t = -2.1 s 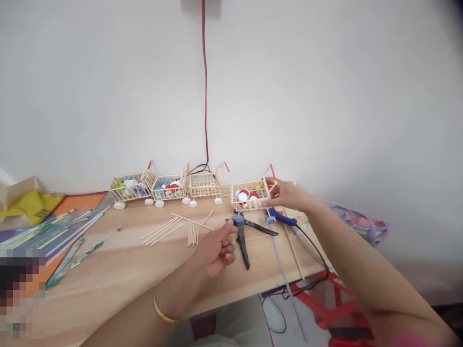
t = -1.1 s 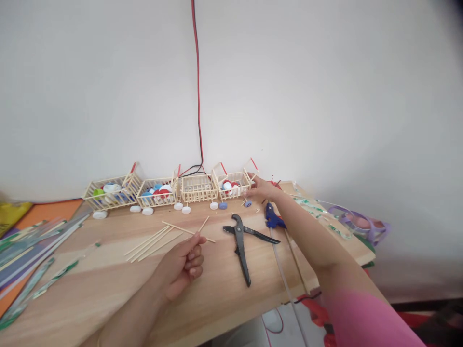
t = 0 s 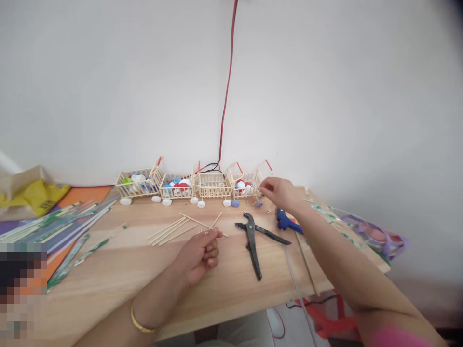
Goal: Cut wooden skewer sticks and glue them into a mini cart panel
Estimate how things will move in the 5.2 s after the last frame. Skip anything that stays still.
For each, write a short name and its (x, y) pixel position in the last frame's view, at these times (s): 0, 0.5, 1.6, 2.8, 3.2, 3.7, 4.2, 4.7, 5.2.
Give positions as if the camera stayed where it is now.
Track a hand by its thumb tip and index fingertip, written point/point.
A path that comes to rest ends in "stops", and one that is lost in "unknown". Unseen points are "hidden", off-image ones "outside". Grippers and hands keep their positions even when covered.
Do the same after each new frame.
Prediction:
handful of plastic bottle caps: (176, 183) (176, 183) (173, 185) (174, 173) (206, 164) (197, 161) (210, 167) (211, 190) (211, 190)
few short skewer pieces: hidden (200, 235) (181, 217) (188, 216) (190, 218) (191, 219) (191, 219) (191, 218) (192, 214)
left hand: (219, 229)/(219, 236) (201, 217)/(201, 218) (185, 212)/(184, 207) (191, 210)/(193, 208) (194, 213)/(196, 210) (195, 214)/(198, 213) (195, 214)/(198, 214) (196, 215)/(198, 214) (197, 210)/(202, 208)
right hand: (262, 189)/(263, 192) (240, 204)/(241, 207) (183, 187)/(168, 189) (179, 173)/(176, 174) (213, 167)/(210, 168) (203, 165)/(200, 164) (214, 169)/(212, 168) (221, 170)/(215, 172) (203, 219)/(202, 219)

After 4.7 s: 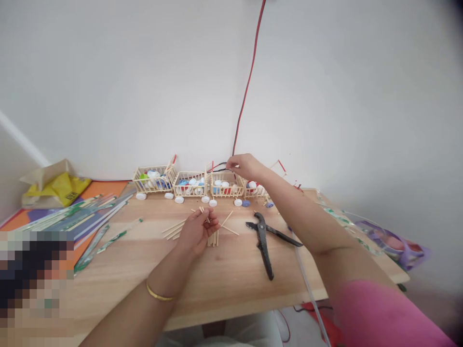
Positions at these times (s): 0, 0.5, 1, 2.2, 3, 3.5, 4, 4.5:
few short skewer pieces: (205, 214) (207, 210) (213, 213) (208, 218) (214, 223) stops
left hand: (209, 211)/(212, 210) (212, 206)/(217, 204) (217, 213)/(218, 219) (212, 219)/(211, 221) (219, 228)/(215, 233) (218, 227)/(216, 231) (218, 225)/(215, 231) (217, 224)/(215, 227)
right hand: (235, 168)/(228, 170) (218, 214)/(216, 215) (214, 216)/(216, 226) (239, 248)/(244, 249) (212, 240)/(208, 217) (212, 238)/(211, 213) (219, 232)/(216, 210) (218, 236)/(212, 221)

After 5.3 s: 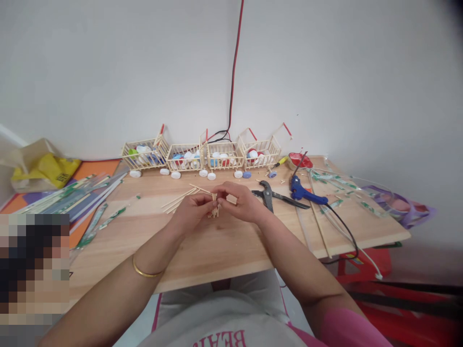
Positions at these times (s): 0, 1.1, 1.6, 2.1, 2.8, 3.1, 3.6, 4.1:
few short skewer pieces: (215, 199) (220, 192) (216, 190) (215, 193) (205, 190) (204, 190) (207, 192) (205, 195)
left hand: (220, 202)/(219, 207) (221, 205)/(222, 199) (215, 196)/(217, 201) (213, 195)/(213, 200) (206, 187)/(203, 193) (210, 191)/(208, 197) (209, 190)/(211, 192) (209, 192)/(208, 192)
right hand: (222, 200)/(211, 194) (226, 184)/(226, 187) (220, 187)/(220, 190) (220, 192)/(221, 197) (213, 200)/(212, 191) (213, 204)/(208, 204) (210, 206)/(207, 204) (261, 199)/(256, 193)

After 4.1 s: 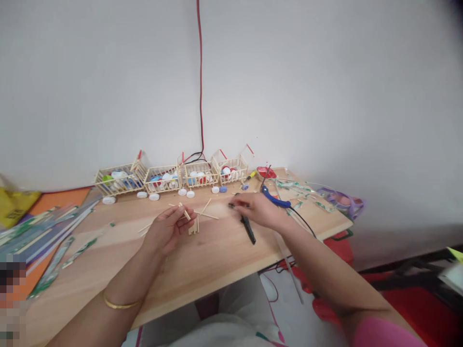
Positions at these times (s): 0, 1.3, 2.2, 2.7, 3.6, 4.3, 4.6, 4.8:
few short skewer pieces: (184, 212) (192, 221) (195, 221) (197, 220) (195, 219) (196, 220) stops
black cutting pliers: (245, 222) (211, 224) (213, 220) (214, 219) (212, 219) (215, 218) (242, 208) (244, 211)
left hand: (188, 208)/(187, 209) (194, 222)/(202, 220) (196, 221)/(200, 224) (200, 219)/(202, 225) (200, 219)/(200, 225) (200, 219)/(199, 227) (200, 217)/(200, 223) (199, 218)/(200, 214)
right hand: (234, 209)/(230, 205) (220, 244)/(217, 221) (222, 233)/(223, 226) (220, 230)/(224, 230) (219, 229)/(225, 228) (223, 226)/(231, 224) (242, 221)/(255, 216) (244, 223)/(255, 210)

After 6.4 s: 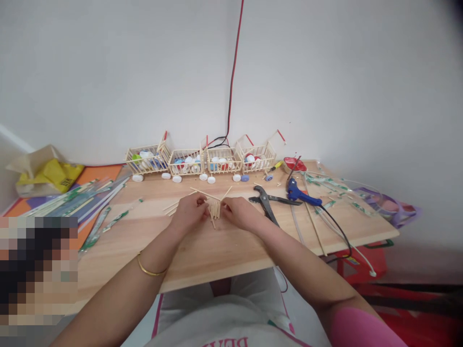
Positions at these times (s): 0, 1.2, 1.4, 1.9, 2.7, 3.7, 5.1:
left hand: (205, 205)/(209, 203) (216, 222)/(219, 201) (218, 223)/(222, 207) (219, 222)/(221, 206) (215, 221)/(219, 208) (220, 221)/(222, 204) (215, 223)/(218, 199)
right hand: (224, 209)/(224, 211) (220, 227)/(220, 209) (220, 228)/(219, 210) (223, 226)/(221, 210) (227, 223)/(221, 208) (222, 223)/(216, 207) (228, 219)/(222, 206)

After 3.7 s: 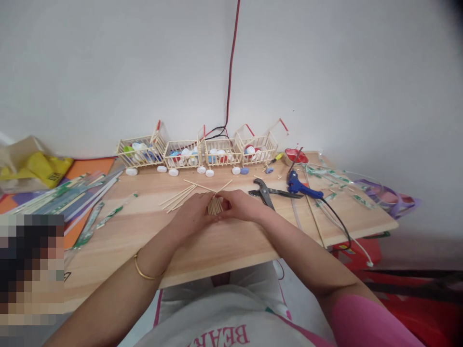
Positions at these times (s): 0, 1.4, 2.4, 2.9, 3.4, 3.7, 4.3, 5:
left hand: (218, 215)/(221, 198) (214, 217)/(216, 193) (217, 214)/(219, 199) (212, 215)/(214, 198) (209, 212)/(213, 199) (208, 210)/(213, 203) (215, 214)/(218, 201) (209, 210)/(213, 196)

